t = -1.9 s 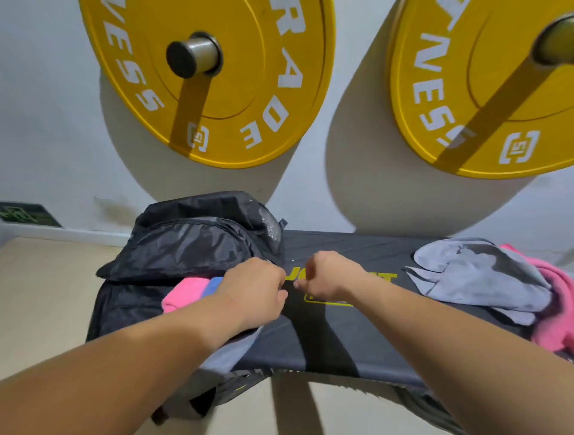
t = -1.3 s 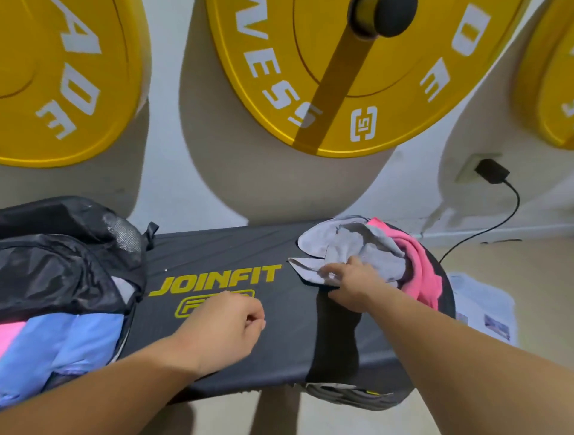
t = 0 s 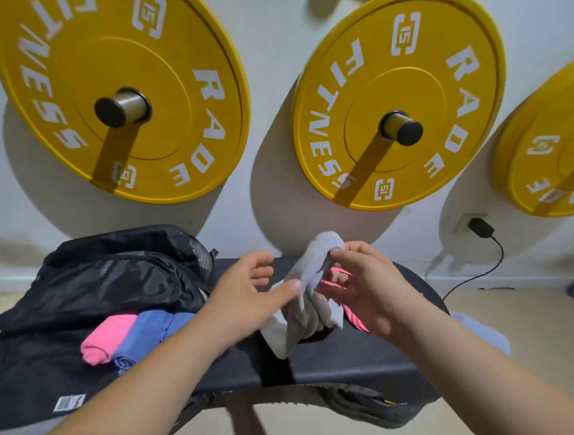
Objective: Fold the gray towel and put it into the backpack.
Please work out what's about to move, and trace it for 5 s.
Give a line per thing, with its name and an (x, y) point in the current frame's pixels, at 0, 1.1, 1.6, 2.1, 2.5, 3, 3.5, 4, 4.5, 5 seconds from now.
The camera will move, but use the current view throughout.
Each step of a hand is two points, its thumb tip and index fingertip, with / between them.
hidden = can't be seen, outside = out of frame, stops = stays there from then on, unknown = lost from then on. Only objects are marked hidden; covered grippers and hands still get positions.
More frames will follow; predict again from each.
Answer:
gray towel: (305, 296) (246, 291) (262, 354) (303, 309) (279, 306) (291, 343) (295, 316) (301, 340) (281, 320) (283, 331)
left hand: (296, 285)/(284, 269) (257, 263)/(246, 267) (272, 282)/(279, 282) (280, 341)/(270, 332) (222, 264)/(227, 274) (263, 297)/(274, 298) (246, 267)/(248, 276) (292, 294)/(303, 292) (244, 278)/(245, 277) (285, 284)/(287, 267)
right hand: (327, 260)/(331, 258) (331, 254)/(337, 240) (271, 290)/(283, 297) (321, 254)/(333, 264) (387, 259)/(394, 269) (295, 293)/(311, 295) (323, 268)/(333, 279) (296, 287)/(299, 293) (313, 267)/(322, 282) (290, 281)/(288, 288)

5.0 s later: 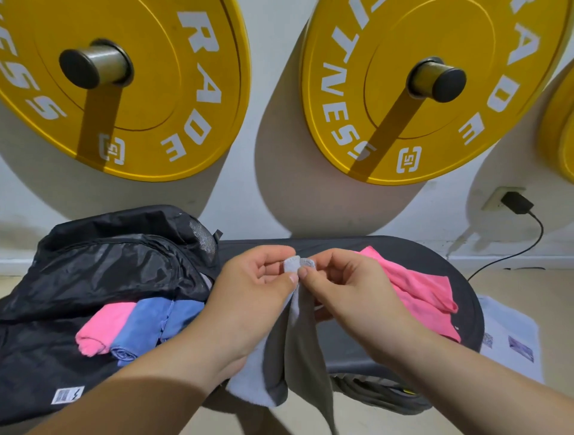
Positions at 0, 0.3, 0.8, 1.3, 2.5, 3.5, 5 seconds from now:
gray towel: (291, 341) (291, 343) (284, 353) (273, 327) (275, 330) (288, 322) (338, 299)
left hand: (294, 273)/(296, 254) (298, 269)/(298, 261) (294, 269)/(293, 258) (254, 224)/(267, 227) (238, 226)/(247, 229) (198, 237)/(204, 237) (229, 254)/(236, 258)
right hand: (300, 270)/(298, 279) (305, 265)/(296, 274) (306, 315)/(268, 279) (281, 305)/(290, 299) (303, 316)/(328, 310) (392, 286)/(387, 276) (434, 252)/(433, 248)

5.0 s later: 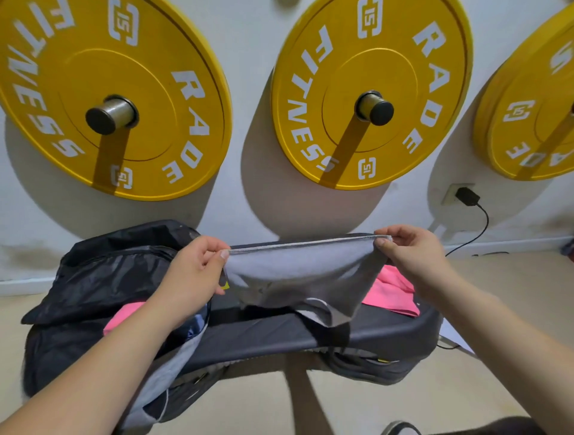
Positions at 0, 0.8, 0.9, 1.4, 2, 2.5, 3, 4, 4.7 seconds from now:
gray towel: (305, 278) (286, 296) (278, 288) (280, 292) (279, 302) (280, 303) (278, 304) (281, 303) (285, 306)
left hand: (223, 250)/(228, 253) (212, 246)/(223, 247) (212, 242)/(222, 242) (225, 254)/(233, 252) (233, 298)/(225, 298) (246, 307)/(239, 303) (225, 307)/(222, 298) (237, 313)/(236, 314) (266, 312)/(259, 296)
right hand: (377, 239)/(374, 236) (337, 229)/(340, 234) (330, 231)/(330, 234) (326, 251)/(325, 251) (294, 293)/(303, 286) (262, 301)/(271, 298) (261, 301)/(273, 299) (326, 305)/(325, 300) (336, 274)/(339, 274)

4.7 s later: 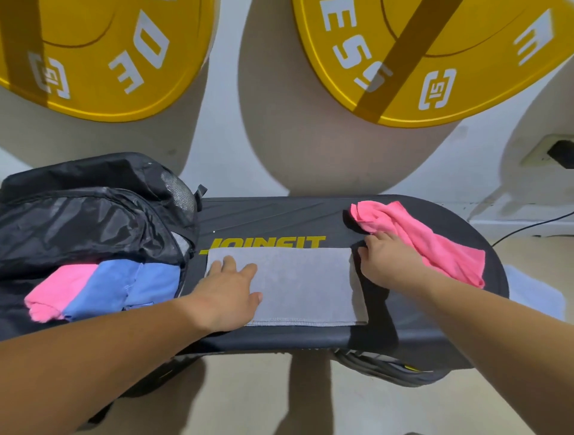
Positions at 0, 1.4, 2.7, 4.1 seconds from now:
gray towel: (287, 286) (299, 255) (296, 264) (288, 269)
left hand: (259, 293)/(253, 268) (316, 332)/(297, 303) (261, 302)/(261, 303) (256, 302)/(252, 308)
right hand: (362, 249)/(365, 248) (314, 288)/(318, 292) (324, 309)/(327, 307) (339, 273)/(331, 274)

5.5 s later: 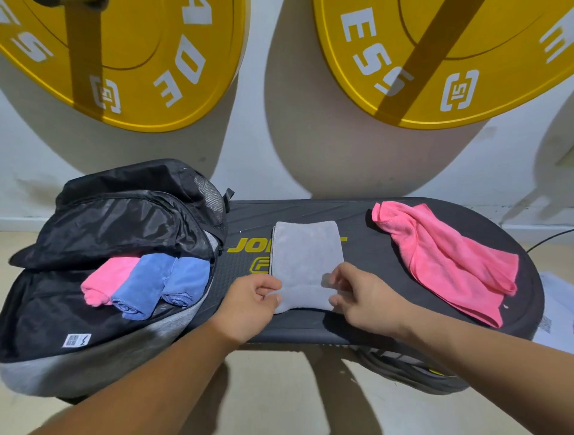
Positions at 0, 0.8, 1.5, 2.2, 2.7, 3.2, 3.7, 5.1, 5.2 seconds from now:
gray towel: (307, 266) (306, 262) (307, 275) (302, 284) (298, 273) (299, 276) (304, 292) (5, 300) (28, 294)
black backpack flap: (115, 231) (115, 231) (115, 231) (115, 231) (115, 231) (115, 231) (115, 231) (125, 228) (126, 228)
left hand: (277, 297)/(281, 288) (282, 305)/(291, 301) (284, 295)/(288, 297) (280, 292)/(285, 285) (287, 292)/(294, 273) (285, 279)/(285, 291) (292, 312)/(290, 304) (31, 302)/(33, 309) (50, 298)/(64, 295)
right hand: (333, 295)/(331, 285) (331, 308)/(333, 284) (325, 278)/(337, 280) (325, 290)/(324, 277) (315, 281)/(317, 267) (311, 255)/(315, 252) (319, 294)/(309, 268) (135, 240)/(147, 223) (128, 242)/(140, 223)

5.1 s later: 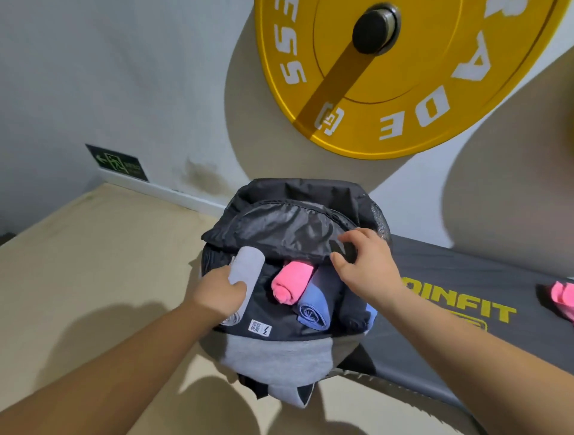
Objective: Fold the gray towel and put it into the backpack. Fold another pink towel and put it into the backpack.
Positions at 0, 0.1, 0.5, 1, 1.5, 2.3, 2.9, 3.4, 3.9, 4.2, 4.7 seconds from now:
gray towel: (242, 281) (254, 281) (256, 263) (272, 266) (301, 284) stops
pink towel: (564, 298) (564, 298) (564, 298) (564, 298) (564, 298) outside outside outside outside outside outside
black backpack flap: (283, 231) (279, 230) (273, 215) (274, 228) (263, 228) stops
left hand: (237, 283)/(239, 290) (250, 285)/(256, 284) (242, 267)/(243, 275) (270, 268)/(264, 263) (515, 294)/(511, 299) (540, 353)/(548, 350) outside outside (513, 245)/(510, 256) (446, 199)/(437, 236) outside
right hand: (333, 256)/(338, 241) (323, 255)/(329, 239) (323, 226)/(326, 227) (323, 258)/(323, 251) (504, 292)/(501, 292) outside outside outside outside outside outside

